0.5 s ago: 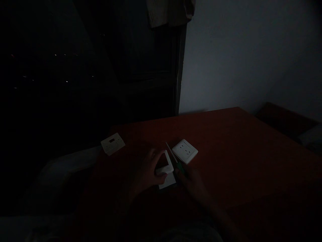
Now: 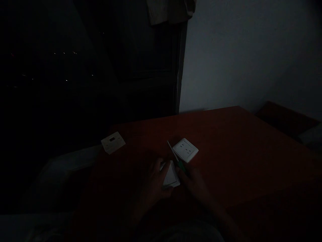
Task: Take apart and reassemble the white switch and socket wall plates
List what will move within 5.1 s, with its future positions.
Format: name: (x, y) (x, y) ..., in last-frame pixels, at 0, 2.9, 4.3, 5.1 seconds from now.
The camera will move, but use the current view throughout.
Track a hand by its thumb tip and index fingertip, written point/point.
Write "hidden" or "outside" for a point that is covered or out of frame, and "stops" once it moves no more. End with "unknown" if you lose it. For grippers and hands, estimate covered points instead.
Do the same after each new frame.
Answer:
green-handled screwdriver: (180, 163) (198, 143) (204, 198) (205, 199)
white switch cover frame: (170, 175) (102, 166) stops
white socket body: (186, 149) (185, 150) (171, 165) (170, 165)
white socket cover frame: (186, 149) (185, 150) (171, 165) (170, 165)
left hand: (168, 188)/(171, 163) (166, 172)/(170, 157) (172, 175)/(170, 155) (172, 176)/(171, 155)
right hand: (178, 169)/(175, 171) (195, 147)/(194, 146) (212, 211)/(205, 191) (217, 220)/(206, 199)

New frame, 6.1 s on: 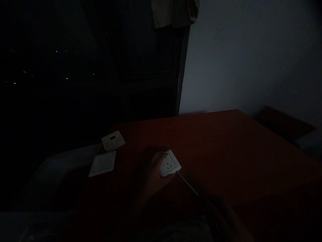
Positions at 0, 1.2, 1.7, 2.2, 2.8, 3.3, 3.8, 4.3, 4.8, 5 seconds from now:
green-handled screwdriver: hidden hidden hidden hidden (206, 194) (207, 180) (206, 155) (200, 153) (195, 154) (190, 152)
white socket body: (169, 164) (171, 166) (173, 169) stops
white socket cover frame: (169, 164) (171, 166) (174, 168) (159, 154) (157, 149) stops
left hand: (170, 174)/(169, 155) (172, 177)/(171, 157) (176, 181)/(174, 158) (162, 160)/(157, 145) (158, 156)/(162, 142) (168, 170)/(167, 154) (174, 183)/(171, 160) stops

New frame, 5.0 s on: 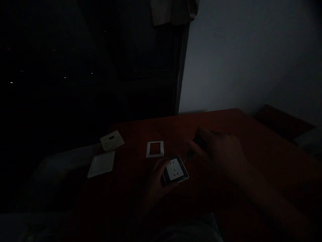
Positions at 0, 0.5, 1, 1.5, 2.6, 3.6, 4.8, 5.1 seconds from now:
right hand: (188, 141)/(199, 141) (187, 144)/(186, 133) (188, 139)/(191, 133) (190, 141)/(191, 136) (188, 144)/(185, 133) (193, 148)/(183, 133) (192, 146)/(183, 132) (191, 139)/(188, 133)

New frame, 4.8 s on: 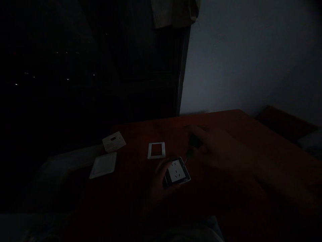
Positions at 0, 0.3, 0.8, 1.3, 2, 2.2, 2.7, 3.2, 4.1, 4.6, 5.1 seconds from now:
green-handled screwdriver: (190, 152) (191, 152) (190, 151) (190, 152) (192, 154) (191, 152) (190, 152) (192, 152) (205, 147) (213, 153) (212, 153)
left hand: (178, 185)/(173, 161) (178, 185)/(173, 161) (177, 185)/(173, 161) (178, 184)/(173, 161) (178, 184)/(173, 161) (178, 184)/(173, 161) (178, 184)/(173, 161) (178, 185)/(173, 161) (176, 182)/(175, 161) (181, 166)/(182, 168) (183, 166)/(184, 168)
right hand: (193, 147)/(184, 133) (192, 141)/(190, 134) (194, 146)/(186, 132) (192, 146)/(186, 131) (197, 156)/(182, 135) (192, 143)/(190, 132) (195, 146)/(189, 136) (196, 150)/(185, 132) (211, 138)/(209, 135) (221, 145)/(218, 141) (219, 146)/(216, 142)

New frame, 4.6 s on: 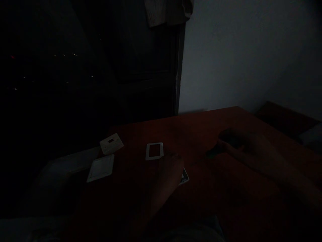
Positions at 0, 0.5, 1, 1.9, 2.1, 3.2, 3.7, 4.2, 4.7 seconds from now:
green-handled screwdriver: (213, 152) (212, 152) (211, 151) (185, 156) (181, 158) (170, 156) (170, 158) (169, 156) (169, 155)
left hand: (180, 166)/(182, 169) (182, 166)/(183, 168) (162, 167)/(165, 167) (146, 183)/(150, 176) (159, 185)/(159, 170) (174, 186)/(168, 159) stops
right hand: (220, 143)/(218, 139) (218, 145)/(216, 140) (219, 143)/(217, 139) (188, 150)/(189, 147) (184, 152)/(186, 147) (165, 144)/(170, 140) (163, 147)/(168, 143) (169, 153)/(161, 142) (169, 153)/(163, 144)

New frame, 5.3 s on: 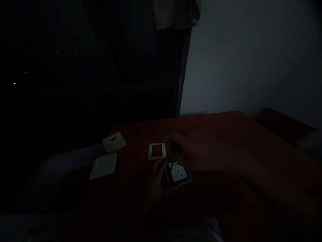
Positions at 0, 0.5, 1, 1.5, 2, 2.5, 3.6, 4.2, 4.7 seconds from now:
left hand: (174, 186)/(168, 160) (174, 186)/(168, 160) (174, 186)/(168, 160) (174, 186)/(168, 160) (176, 186)/(168, 159) (176, 186)/(169, 160) (175, 187)/(169, 160) (174, 183)/(169, 161) (169, 176)/(172, 175)
right hand: (175, 155)/(166, 144) (176, 155)/(171, 144) (175, 151)/(174, 144) (175, 163)/(168, 150) (175, 155)/(176, 145) (176, 152)/(175, 144) (176, 150)/(173, 138) (181, 154)/(170, 138) (186, 159)/(169, 142)

